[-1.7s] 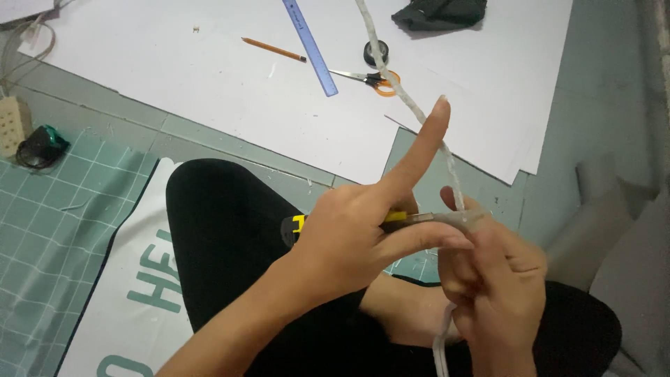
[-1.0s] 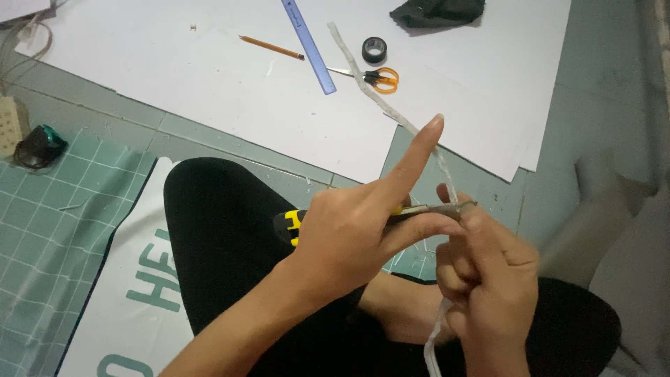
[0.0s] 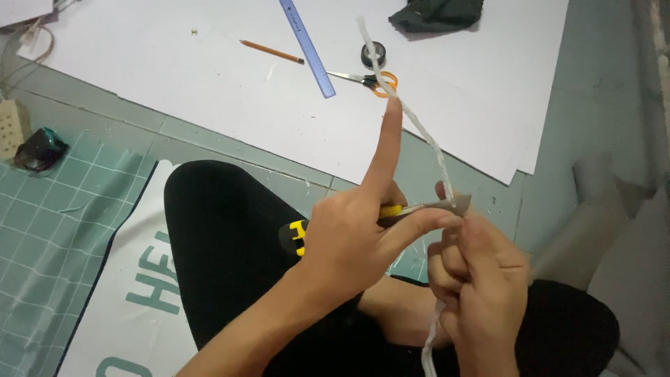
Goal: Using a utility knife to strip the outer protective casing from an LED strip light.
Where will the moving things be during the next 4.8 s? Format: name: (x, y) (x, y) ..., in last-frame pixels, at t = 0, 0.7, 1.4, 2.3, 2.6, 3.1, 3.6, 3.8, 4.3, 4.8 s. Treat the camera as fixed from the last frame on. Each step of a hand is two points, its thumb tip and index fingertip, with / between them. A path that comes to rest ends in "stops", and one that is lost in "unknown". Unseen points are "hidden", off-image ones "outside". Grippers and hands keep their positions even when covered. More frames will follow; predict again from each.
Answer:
yellow and black utility knife: (383, 215) (326, 158) (375, 231) (353, 196) (368, 205) (359, 195) (345, 179) (338, 168) (349, 180) (363, 188)
white LED strip light: (448, 191) (441, 218) (455, 206) (438, 201) (440, 193) (427, 190) (414, 226) (412, 226) (399, 238) (417, 249)
left hand: (454, 218)/(388, 104) (368, 137)/(301, 77) (425, 223)/(403, 158) (404, 192)/(389, 149) (428, 210)/(426, 180) (414, 186)/(415, 183) (396, 162)/(397, 157) (389, 151)/(389, 143) (398, 160)/(401, 153) (415, 175)/(419, 171)
right hand: (474, 219)/(439, 189) (463, 238)/(438, 206) (471, 220)/(448, 187) (431, 239)/(448, 196) (431, 248)/(449, 203) (420, 265)/(444, 225) (423, 299)/(436, 268) (423, 307)/(438, 272) (432, 293)/(430, 245) (417, 240)/(416, 206)

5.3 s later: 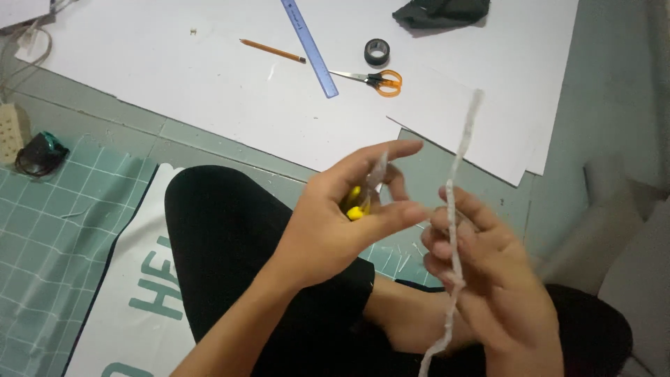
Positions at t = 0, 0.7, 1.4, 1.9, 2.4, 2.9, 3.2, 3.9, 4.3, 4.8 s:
yellow and black utility knife: (358, 207) (375, 195) (372, 191) (369, 186) (377, 224) (385, 230) (387, 235) stops
white LED strip light: (454, 239) (444, 247) (433, 248) (431, 247) (450, 237) (445, 232) (450, 225) (447, 223) (446, 226) (447, 231)
left hand: (416, 208)/(416, 143) (438, 197)/(421, 207) (431, 190)/(414, 200) (424, 183)/(413, 190) (437, 221)/(380, 115) (463, 242)/(432, 117) (471, 248)/(447, 123) (472, 247)/(450, 126) (467, 253)/(459, 140) (466, 256)/(461, 150)
right hand: (459, 230)/(443, 193) (460, 226)/(426, 234) (445, 244)/(419, 225) (456, 249)/(412, 224) (455, 250)/(443, 205) (458, 260)/(431, 250) (461, 268)/(441, 229) (460, 271)/(458, 237) (461, 272)/(453, 239) (464, 275)/(456, 243)

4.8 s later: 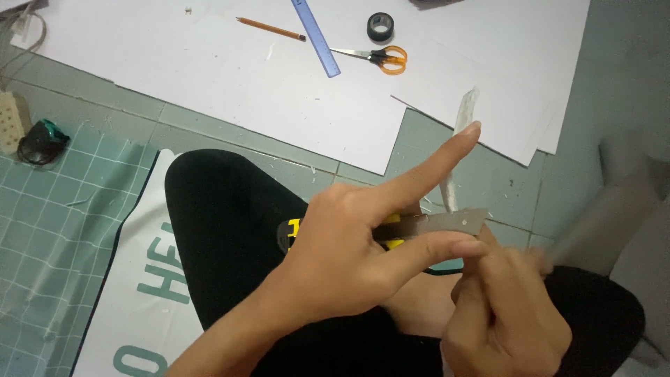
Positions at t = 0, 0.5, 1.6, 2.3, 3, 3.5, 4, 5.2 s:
yellow and black utility knife: (385, 230) (334, 150) (371, 193) (410, 193) (433, 197) (431, 198) (414, 189) (407, 199)
white LED strip light: (454, 220) (472, 234) (447, 242) (485, 237) (499, 228) (497, 227) (481, 229) (469, 228)
left hand: (474, 249)/(471, 132) (383, 146)/(383, 95) (435, 196)/(435, 197) (474, 196)/(471, 194) (503, 207)/(490, 209) (501, 200)/(489, 202) (477, 191)/(474, 192) (472, 194)/(469, 182)
right hand: (472, 265)/(463, 232) (483, 269)/(483, 235) (517, 317)/(541, 300) (551, 313)/(568, 302) (656, 365)/(665, 345) (625, 357)/(623, 343) (653, 275)/(646, 251) (494, 223)/(460, 191)

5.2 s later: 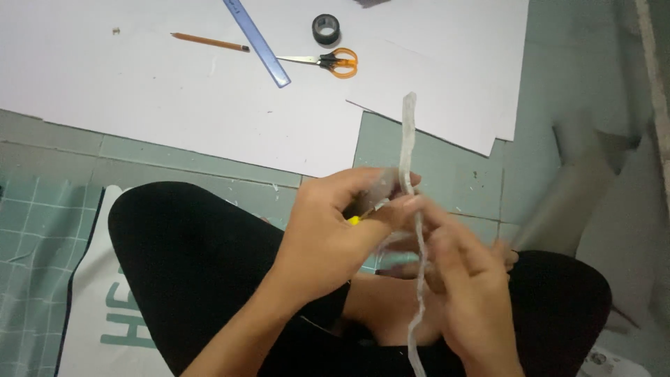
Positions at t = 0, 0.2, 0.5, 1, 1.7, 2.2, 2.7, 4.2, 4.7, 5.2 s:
yellow and black utility knife: (354, 219) (350, 220) (356, 237) (335, 233) (315, 214) (284, 213) (284, 196) (319, 238) (324, 245) (331, 240)
white LED strip light: (421, 239) (428, 235) (431, 229) (409, 232) (406, 237) (394, 233) (362, 252) (389, 237) (395, 234) (397, 232)
left hand: (414, 209)/(414, 195) (415, 215)/(409, 179) (415, 238)/(372, 120) (428, 231)/(384, 116) (402, 216)/(366, 104) (355, 216)/(340, 141) (336, 188)/(348, 177) (395, 251)/(359, 139) (400, 257)/(378, 147) (408, 248)/(394, 146)
right hand: (446, 229)/(414, 198) (430, 238)/(415, 193) (434, 242)/(420, 198) (429, 254)/(406, 225) (423, 259)/(405, 216) (402, 242)/(379, 210) (363, 213)/(349, 204) (394, 185)/(376, 190) (406, 186)/(389, 187) (411, 184)/(390, 186)

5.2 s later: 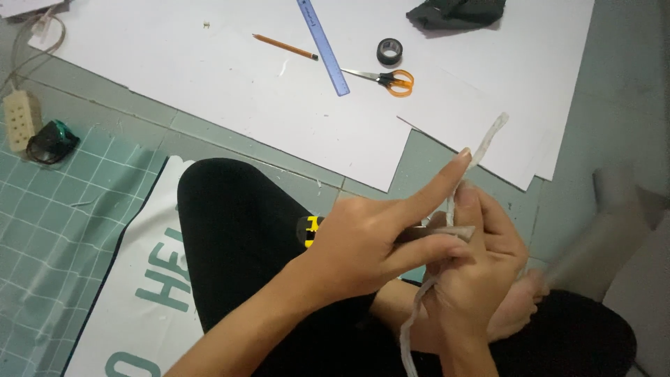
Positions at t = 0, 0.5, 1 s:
yellow and black utility knife: (389, 234) (393, 234) (375, 213)
left hand: (463, 251)/(463, 157) (461, 250)/(459, 164) (426, 204)/(425, 130)
right hand: (467, 196)/(445, 195) (468, 200)/(447, 193) (460, 191)/(440, 178)

